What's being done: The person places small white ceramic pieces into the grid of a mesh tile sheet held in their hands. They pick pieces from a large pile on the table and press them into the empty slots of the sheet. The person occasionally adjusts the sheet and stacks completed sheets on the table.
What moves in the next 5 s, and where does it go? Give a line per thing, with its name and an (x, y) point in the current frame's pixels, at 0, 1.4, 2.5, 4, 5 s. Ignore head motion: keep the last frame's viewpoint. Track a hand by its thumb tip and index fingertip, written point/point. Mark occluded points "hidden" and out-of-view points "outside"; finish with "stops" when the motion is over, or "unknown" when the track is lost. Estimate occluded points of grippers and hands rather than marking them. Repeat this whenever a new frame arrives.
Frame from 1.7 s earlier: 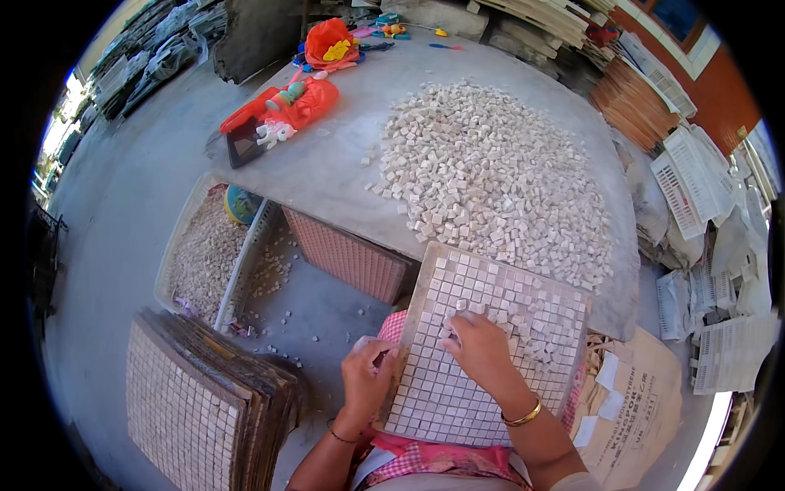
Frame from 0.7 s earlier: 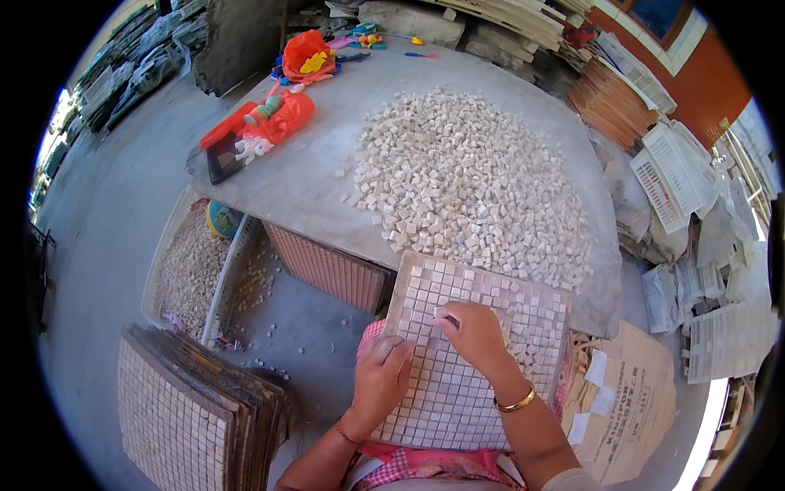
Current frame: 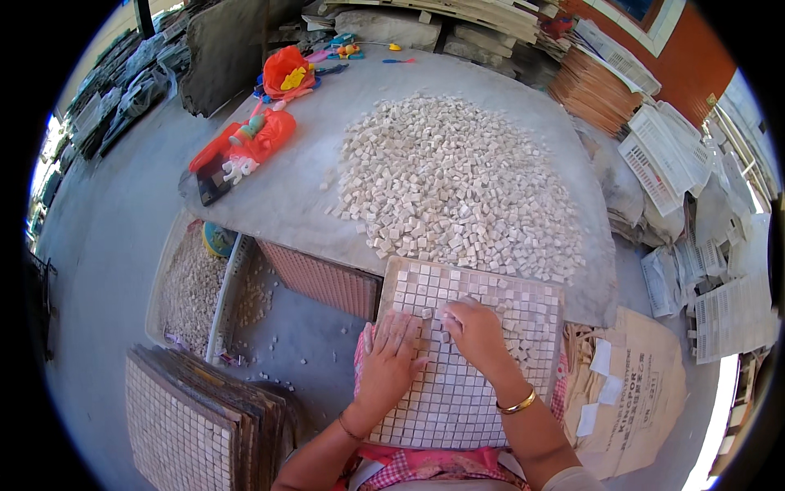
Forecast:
small white ceramic tile pieces: (444, 318) (427, 314) (475, 350) (470, 328) (465, 310)
left hand: (423, 359)/(415, 322) (415, 327)/(419, 321) (432, 359)/(422, 309) (429, 383)/(423, 343) (435, 383)/(426, 342)
right hand: (445, 323)/(443, 314) (433, 318)/(430, 309) (477, 354)/(478, 349) (475, 339)/(477, 328) (461, 320)/(462, 309)

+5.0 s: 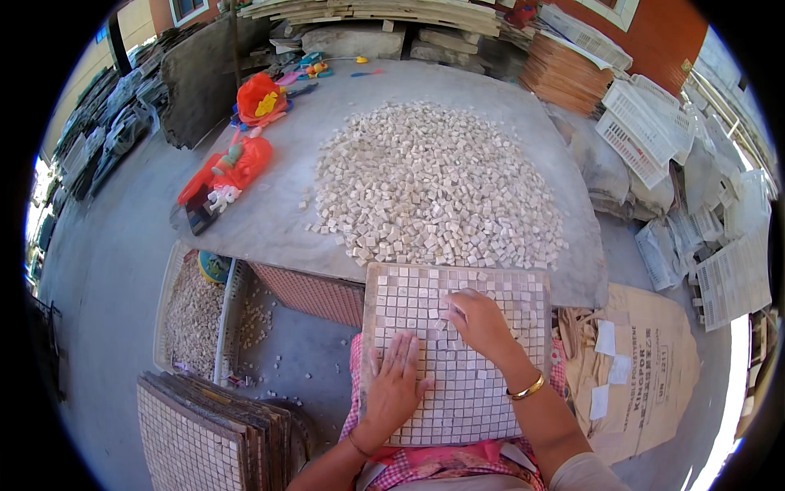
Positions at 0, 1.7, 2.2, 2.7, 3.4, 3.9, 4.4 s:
small white ceramic tile pieces: (448, 307) (381, 322) (457, 327) (465, 344) (489, 372) (497, 357) (470, 307)
left hand: (429, 381)/(414, 342) (379, 371)/(360, 338) (400, 357)/(383, 317) (432, 379)/(435, 338) (433, 393)/(436, 351) (435, 381)/(426, 336) (453, 371)/(445, 325)
right hand: (445, 317)/(445, 306) (386, 331)/(387, 318) (455, 336)/(454, 324) (465, 355)/(468, 341) (488, 382)/(493, 370) (494, 365)/(498, 353) (470, 311)/(472, 301)

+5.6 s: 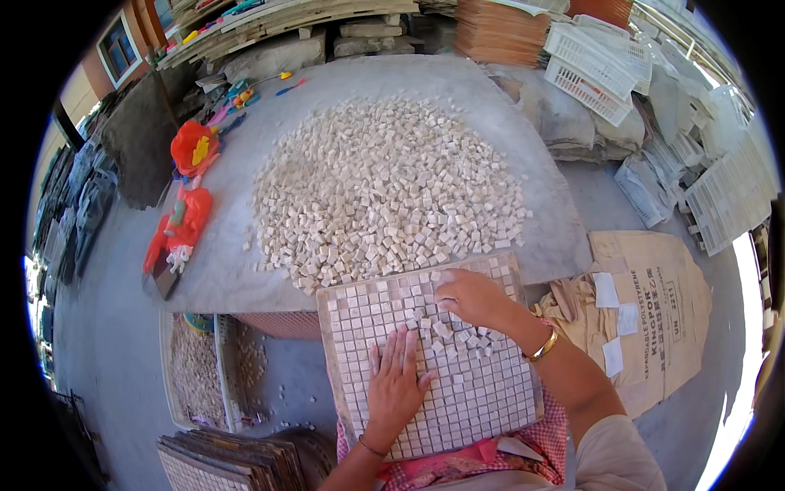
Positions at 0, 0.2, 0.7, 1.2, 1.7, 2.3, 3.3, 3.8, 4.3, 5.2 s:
small white ceramic tile pieces: (438, 296) (437, 290) (449, 287) (442, 287) (426, 284) (417, 293) (431, 281) (418, 294) (424, 296) (428, 295)
right hand: (440, 303)/(441, 299) (438, 296)/(439, 293) (451, 293)/(453, 287) (448, 300)/(442, 289) (438, 298)/(433, 287) (426, 305)/(422, 299) (436, 289)/(433, 283) (427, 303)/(427, 299) (421, 297)/(421, 293) (432, 298)/(427, 284)

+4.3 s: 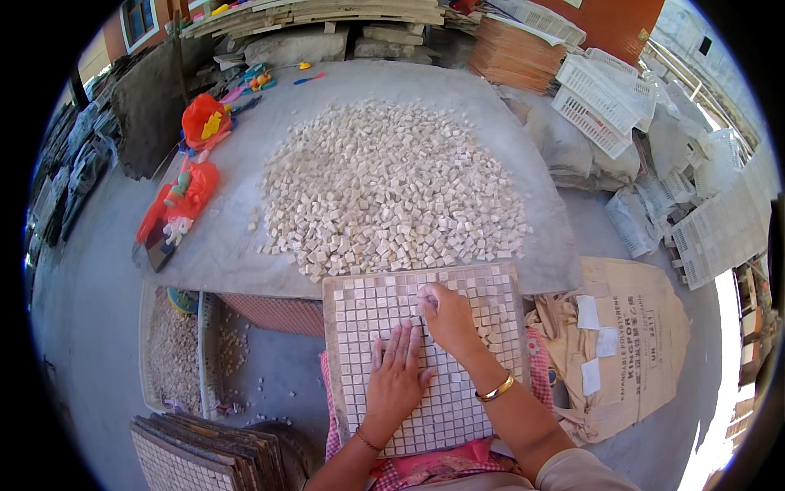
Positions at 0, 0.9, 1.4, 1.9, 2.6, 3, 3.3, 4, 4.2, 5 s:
small white ceramic tile pieces: (426, 296) (430, 295) (420, 298) (407, 301) (427, 293) (416, 282) (338, 260) (424, 292) (427, 297) (454, 284)
right hand: (423, 297)/(422, 293) (434, 298)/(430, 285) (436, 307)/(422, 298) (425, 304)/(416, 302) (436, 302)/(433, 297) (428, 291)/(431, 290) (351, 277)/(342, 260) (429, 303)/(430, 296) (430, 304)/(430, 296) (453, 296)/(452, 283)

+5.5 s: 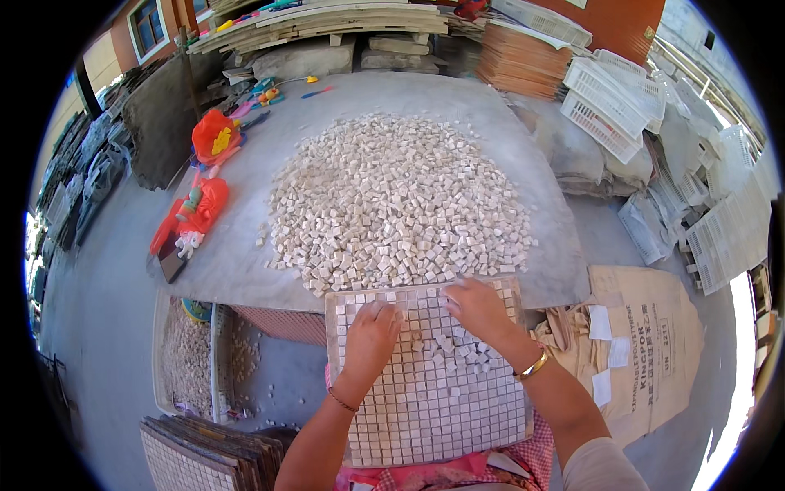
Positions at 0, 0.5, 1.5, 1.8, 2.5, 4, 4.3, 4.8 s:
small white ceramic tile pieces: (445, 298) (465, 299) (415, 342) (434, 330) (439, 322) (459, 295) (438, 291) (457, 287)
left hand: (399, 321)/(395, 312) (400, 314)/(396, 303) (394, 356)/(406, 348) (251, 352)/(268, 342) (381, 372)/(378, 350) (444, 321)/(445, 312) (443, 318)/(446, 309) (436, 318)/(434, 285)
right hand: (447, 306)/(448, 297) (465, 303)/(463, 296) (413, 352)/(415, 344) (431, 341)/(431, 328) (436, 334)/(437, 323) (462, 303)/(459, 291) (445, 295)/(443, 294) (458, 294)/(458, 287)

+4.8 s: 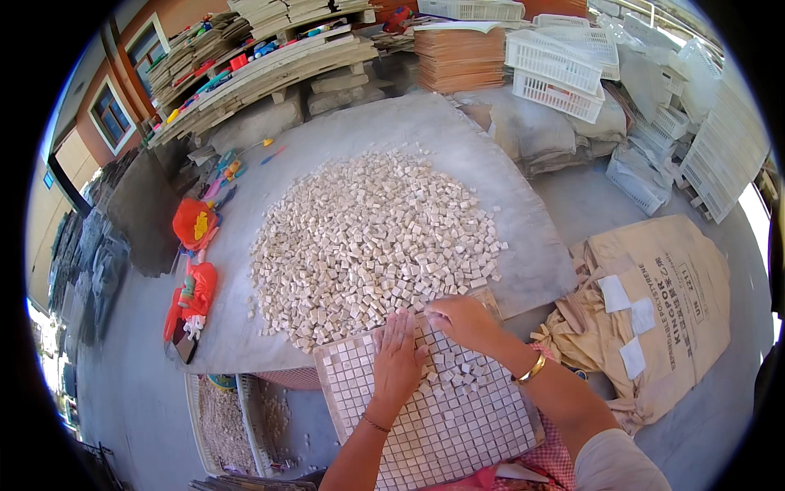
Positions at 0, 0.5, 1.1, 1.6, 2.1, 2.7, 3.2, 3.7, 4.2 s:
small white ceramic tile pieces: (429, 314) (448, 332) (421, 314) (468, 332) (445, 307) (431, 307) (473, 323) (454, 310) (448, 305)
left hand: (420, 347)/(409, 317) (431, 361)/(424, 342) (421, 346)/(418, 338) (418, 332)/(413, 325) (427, 323)/(425, 314) (427, 321)/(425, 320) (454, 351)/(435, 313) (473, 362)/(445, 326) (465, 357)/(439, 322)
right hand: (431, 321)/(430, 314) (454, 341)/(453, 332) (434, 323)/(427, 316) (473, 346)/(467, 335) (447, 315)/(449, 306) (442, 309)/(442, 310) (475, 330)/(472, 320) (457, 318)/(457, 309) (453, 319)/(455, 317)

